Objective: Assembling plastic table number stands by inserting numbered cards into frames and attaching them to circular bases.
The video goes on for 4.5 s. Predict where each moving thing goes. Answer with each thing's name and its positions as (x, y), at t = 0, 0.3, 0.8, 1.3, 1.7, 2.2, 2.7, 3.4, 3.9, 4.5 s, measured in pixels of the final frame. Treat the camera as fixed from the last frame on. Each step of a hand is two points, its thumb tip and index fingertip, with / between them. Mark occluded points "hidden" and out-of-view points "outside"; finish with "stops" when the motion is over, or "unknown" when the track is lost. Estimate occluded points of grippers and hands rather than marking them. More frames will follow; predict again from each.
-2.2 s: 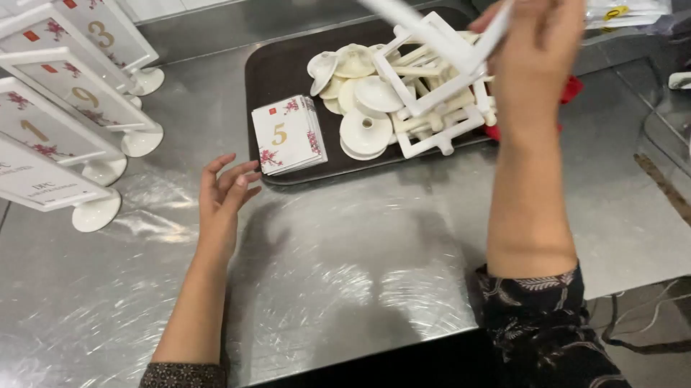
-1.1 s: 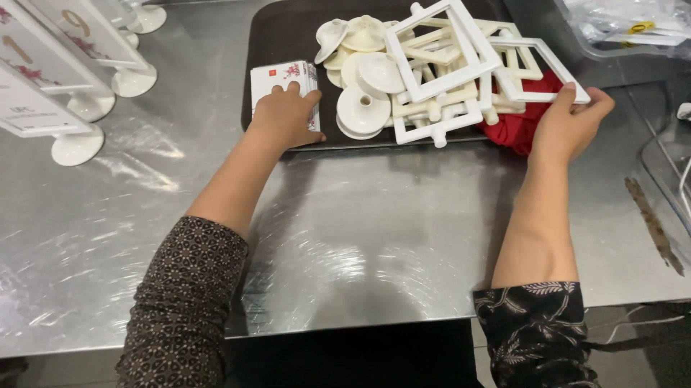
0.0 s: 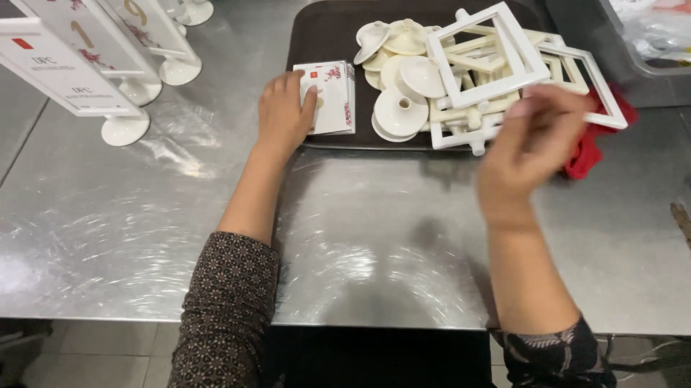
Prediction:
left hand: (311, 89)/(303, 75) (301, 112)/(293, 89) (299, 100)/(292, 83) (291, 88)/(289, 81) (289, 90)/(297, 97) (292, 89)/(298, 97) (289, 90)/(296, 96) (294, 89)/(299, 90) (293, 89)/(299, 89) (297, 80)/(293, 68)
right hand: (529, 103)/(533, 92) (320, 105)/(350, 79) (318, 97)/(346, 77) (322, 89)/(349, 74) (321, 93)/(351, 74) (321, 91)/(349, 76) (311, 88)/(337, 73) (303, 85)/(332, 63) (317, 67)/(346, 50) (338, 100)/(352, 74)

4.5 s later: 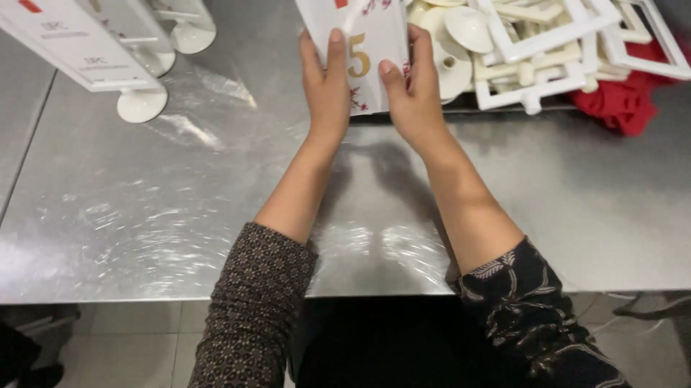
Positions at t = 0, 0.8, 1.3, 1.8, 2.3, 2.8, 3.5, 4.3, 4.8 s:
stack of numbered cards with a gold 5 on top: (358, 52) (387, 115) (400, 120) (403, 122) (410, 128) (378, 116) (416, 121) (416, 115) (413, 113)
left hand: (334, 36)/(324, 23) (371, 118)/(357, 110) (371, 112)/(374, 95) (387, 115)/(383, 96) (382, 120)/(370, 92) (385, 125)/(382, 100) (417, 118)/(387, 102) (422, 120)/(388, 100) (409, 113)/(383, 99)
right hand: (386, 58)/(397, 27) (406, 132)/(416, 107) (421, 120)/(427, 98) (416, 139)/(429, 114) (423, 136)/(436, 109) (373, 132)/(382, 54) (474, 98)/(518, 40) (434, 119)/(504, 58) (430, 122)/(456, 67)

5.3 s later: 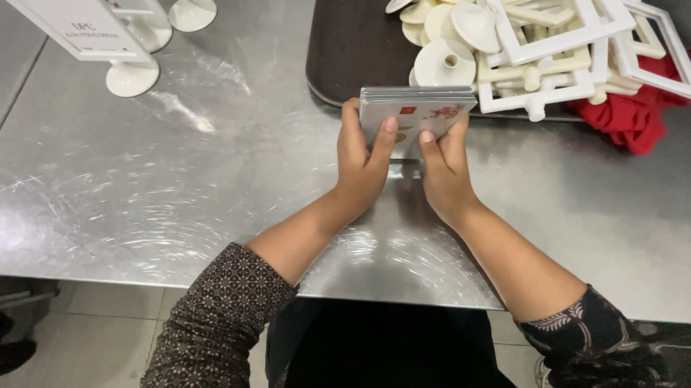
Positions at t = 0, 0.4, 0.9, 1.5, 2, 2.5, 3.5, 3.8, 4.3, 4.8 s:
stack of numbered cards with a gold 5 on top: (413, 123) (413, 117) (397, 115) (391, 127) (385, 125) (398, 136) (373, 130) (384, 133) (395, 116) (401, 119)
left hand: (392, 119)/(380, 109) (397, 120)/(386, 110) (381, 93)/(375, 93) (369, 94)/(415, 100) (392, 102)/(360, 57) (408, 111)/(377, 62) (355, 95)/(369, 49) (383, 81)/(390, 67) (383, 96)/(368, 72) (383, 116)/(370, 94)
right hand: (419, 133)/(438, 84) (421, 131)/(433, 92) (419, 130)/(411, 121) (409, 141)/(392, 140) (414, 139)/(391, 115) (400, 163)/(392, 111) (403, 144)/(382, 140) (398, 145)/(382, 141) (407, 132)/(419, 117) (408, 137)/(420, 111)

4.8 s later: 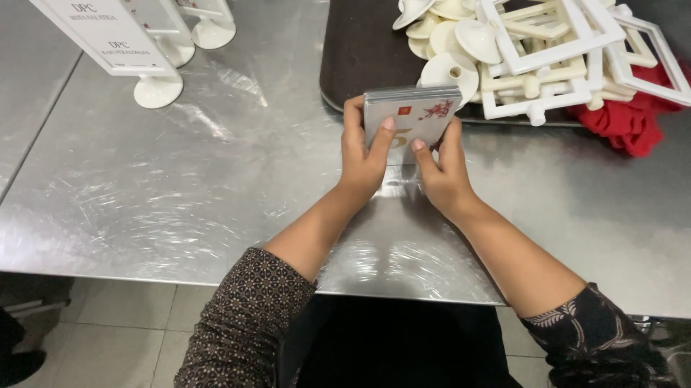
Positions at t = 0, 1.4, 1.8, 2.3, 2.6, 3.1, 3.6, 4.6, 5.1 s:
stack of numbered cards with a gold 5 on top: (408, 124) (372, 54) (364, 64) stops
round white plastic base: (449, 78) (449, 78) (449, 78) (449, 78) (449, 78) (449, 78) (449, 78) (480, 14) (472, 5)
left hand: (391, 120)/(380, 101) (285, 74)/(295, 76) (343, 104)/(324, 71) (341, 99)/(333, 73) (342, 101)/(329, 68) (348, 102)/(336, 70) (350, 103)/(339, 70) (354, 104)/(341, 72) (356, 109)/(341, 75)
right hand: (415, 141)/(425, 117) (393, 61)/(396, 61) (377, 65)/(392, 66) (384, 65)/(389, 68) (375, 56)/(385, 71) (360, 82)/(400, 43) (356, 88)/(392, 48) outside outside

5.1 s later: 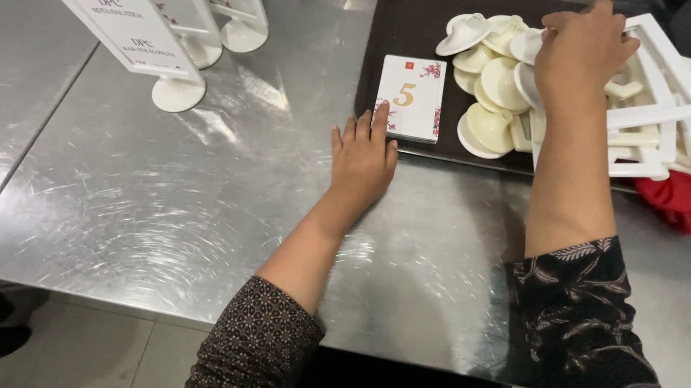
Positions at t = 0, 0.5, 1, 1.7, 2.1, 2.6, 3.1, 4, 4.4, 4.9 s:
white sign stand with DPC card: (127, 30) (127, 30) (127, 30) (127, 30) (139, 33) (321, 70) (397, 111) (388, 126) (386, 126) (381, 117)
left hand: (393, 144)/(382, 106) (390, 139)/(377, 100) (312, 92)/(286, 55) (99, 48)/(78, 59) (123, 73)/(136, 74) (260, 86)/(261, 77) (311, 111)/(292, 72) (301, 105)/(300, 74) (296, 103)/(298, 71) (289, 102)/(291, 71)
right hand: (560, 31)/(542, 23) (541, 27)/(542, 10) (350, 159)/(338, 145) (342, 182)/(328, 166) (345, 182)/(331, 168) (409, 113)/(439, 61) (452, 99)/(449, 93) (418, 125)/(435, 105) (416, 127)/(434, 101) (423, 121)/(417, 111)

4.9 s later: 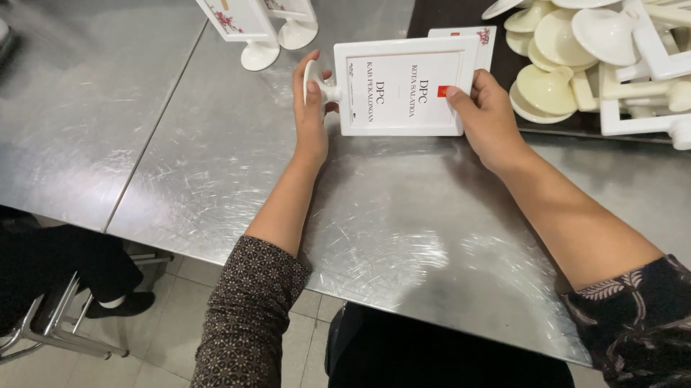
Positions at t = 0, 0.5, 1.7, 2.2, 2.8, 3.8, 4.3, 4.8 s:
left hand: (311, 83)/(318, 55) (314, 86)/(317, 55) (327, 94)/(325, 57) (322, 91)/(323, 57) (309, 87)/(311, 55) stops
right hand: (452, 89)/(446, 79) (451, 90)/(445, 74) (459, 85)/(457, 64) (454, 87)/(453, 70) (451, 98)/(450, 85) (451, 94)/(452, 80) (444, 99)/(451, 81) (455, 92)/(451, 86)

